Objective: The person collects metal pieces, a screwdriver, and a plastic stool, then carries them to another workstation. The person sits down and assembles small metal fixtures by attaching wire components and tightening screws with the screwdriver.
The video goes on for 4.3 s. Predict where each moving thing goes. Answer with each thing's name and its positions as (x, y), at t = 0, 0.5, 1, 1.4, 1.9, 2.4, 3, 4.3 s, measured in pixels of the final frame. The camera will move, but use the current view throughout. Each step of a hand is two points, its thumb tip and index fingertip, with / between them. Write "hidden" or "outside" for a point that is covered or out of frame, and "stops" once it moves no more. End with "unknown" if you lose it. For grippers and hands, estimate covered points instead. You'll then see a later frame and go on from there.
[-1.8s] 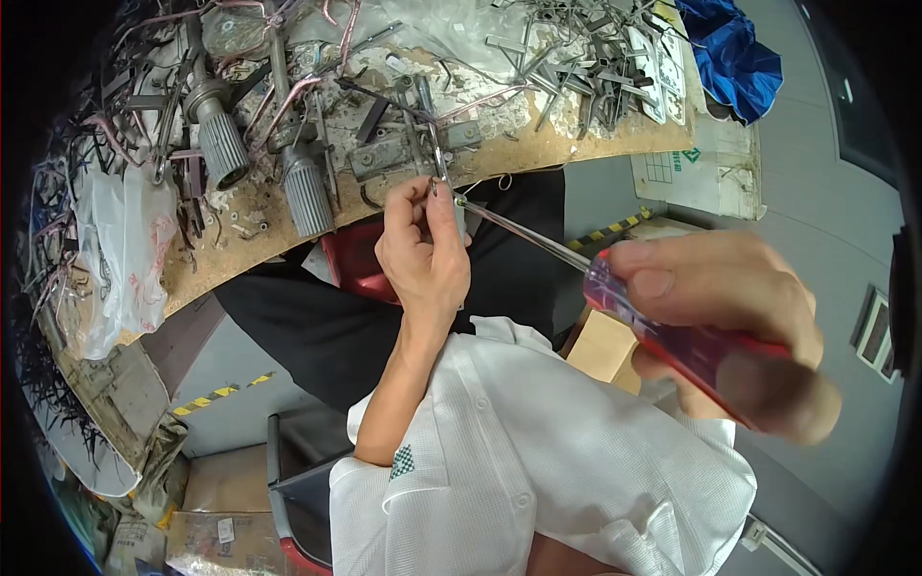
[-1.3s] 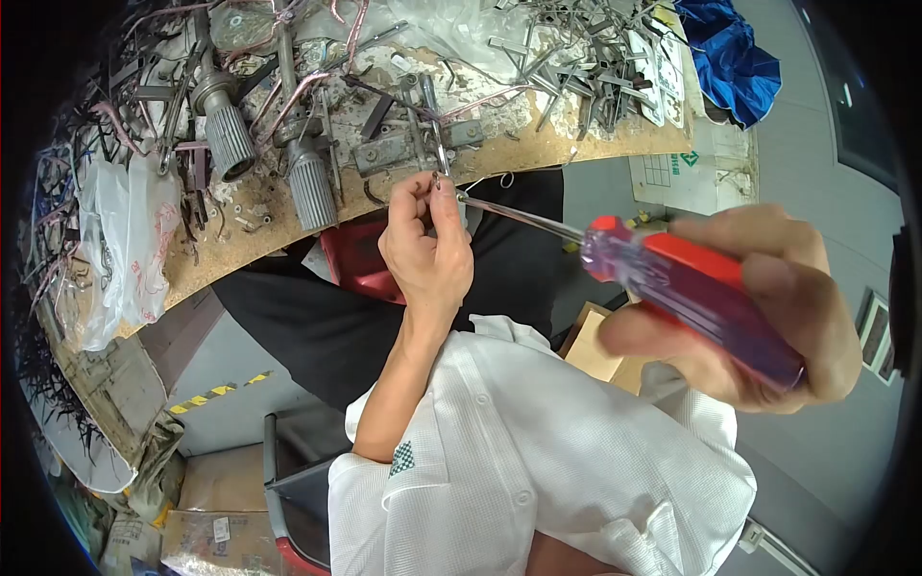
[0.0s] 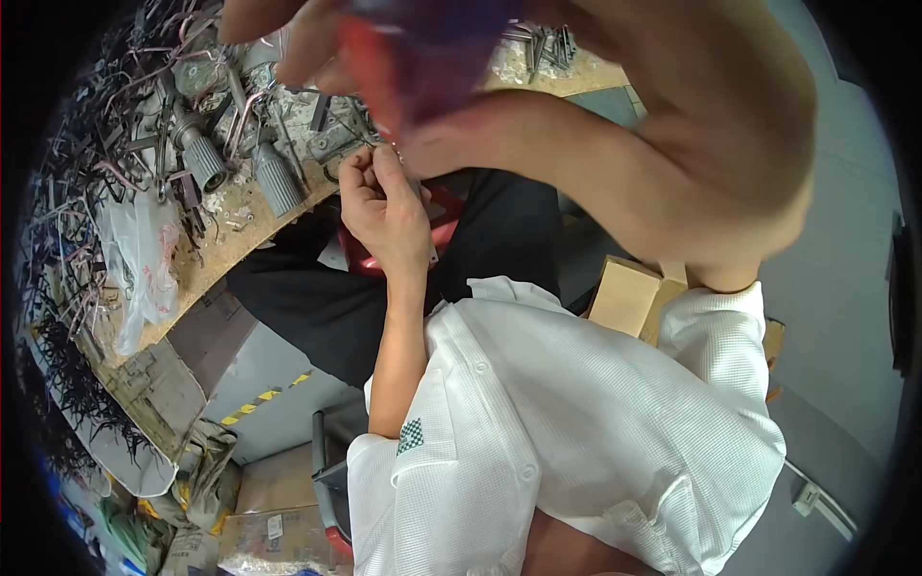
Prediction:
red and purple screwdriver: (411, 65) (379, 45) (360, 122) (500, 146) (450, 164) (432, 171) hidden hidden
metal strip fixture with wire: (413, 184) (419, 201) (420, 201) (420, 201) (416, 197) (413, 199) (413, 200) (312, 437)
left hand: (389, 153)/(385, 151) (388, 158)/(388, 161) (401, 166)/(393, 168) (389, 155)/(395, 154) (378, 147)/(383, 152) (382, 150)/(387, 160) (385, 149)/(393, 151) (291, 444)/(296, 433)
right hand: (629, 181)/(685, 31) (585, 116)/outside (547, 67)/outside (530, 53)/outside (418, 203)/(423, 170) (372, 264)/(373, 256) (359, 236)/(363, 230) (381, 221)/(386, 214)

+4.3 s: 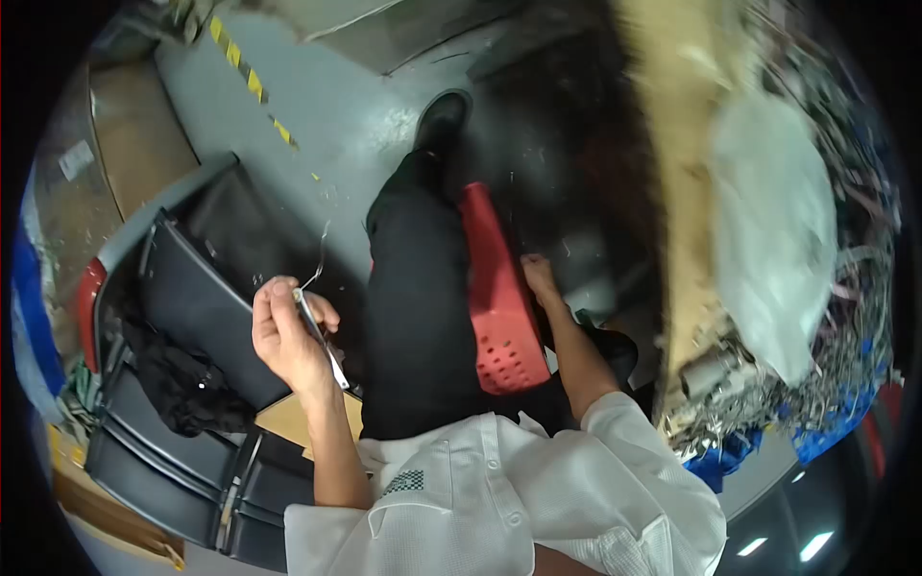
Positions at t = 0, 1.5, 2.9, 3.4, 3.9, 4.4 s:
red and purple screwdriver: hidden (512, 198) outside (708, 558) (726, 520) (722, 507)
metal strip fixture with wire: (317, 331) (279, 327) (611, 523) (661, 471) (665, 444) (665, 437)
left hand: (278, 283)/(298, 283) (254, 300)/(270, 302) (644, 513)/(636, 510) (662, 472)/(671, 457) (666, 443)/(668, 428) (667, 441)/(665, 426)
right hand: (519, 259)/(520, 258) (519, 213)/(530, 213) (630, 517)/(639, 507) (675, 471)/(679, 469) (680, 446)/(685, 442) (673, 444)/(673, 437)

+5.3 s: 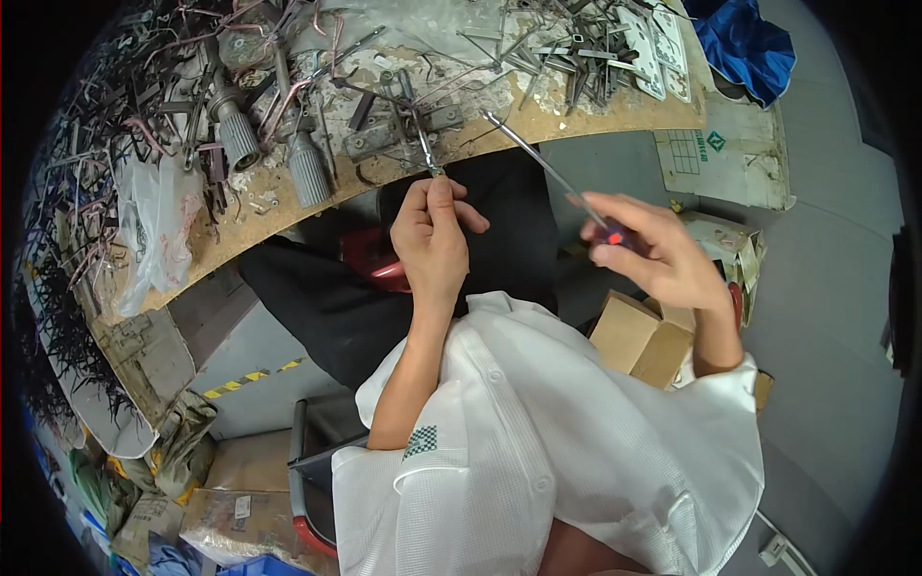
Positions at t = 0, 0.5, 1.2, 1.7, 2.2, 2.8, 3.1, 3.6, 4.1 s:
red and purple screwdriver: (565, 187) (679, 200) (582, 196) (574, 196) (563, 198) (549, 180) (528, 195) (452, 217) (429, 238)
metal strip fixture with wire: (439, 177) (441, 176) (442, 175) (441, 175) (441, 177) (456, 214) (454, 219) (447, 201) (445, 199)
left hand: (439, 180)/(460, 195) (441, 182)/(460, 194) (440, 181)/(463, 191) (437, 180)/(462, 189) (437, 180)/(460, 187) (433, 191)/(438, 180) (418, 175)/(421, 165) (417, 167)/(419, 165) (417, 166)/(418, 164)
right hand: (607, 247)/(583, 200) (715, 249)/(740, 193) (636, 219)/(675, 189) (624, 216)/(681, 184) (612, 224)/(669, 184) (604, 203)/(648, 111) (576, 242)/(572, 121) (490, 256)/(485, 159) (457, 234)/(397, 114)

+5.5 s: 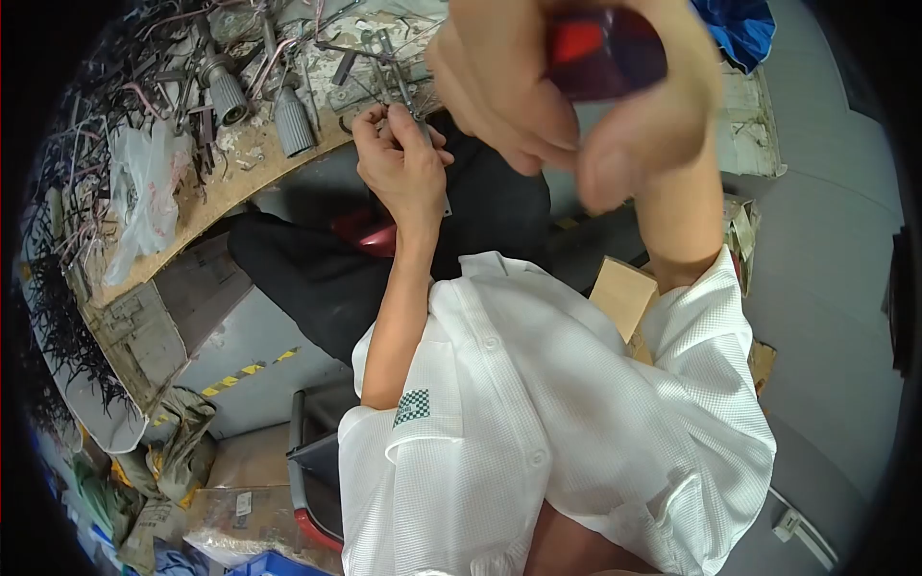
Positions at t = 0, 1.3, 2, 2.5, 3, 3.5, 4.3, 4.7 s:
red and purple screwdriver: (591, 58) (503, 50) (462, 29) (476, 47) (468, 50) (492, 65) (469, 96) (473, 63)
right hand: (501, 95)/(479, 46) (802, 99)/(805, 58) (405, 57)/outside (546, 85)/(521, 14) (518, 55)/(521, 17) (575, 78)/(526, 11) (538, 129)/(465, 46) (483, 48)/(526, 42)

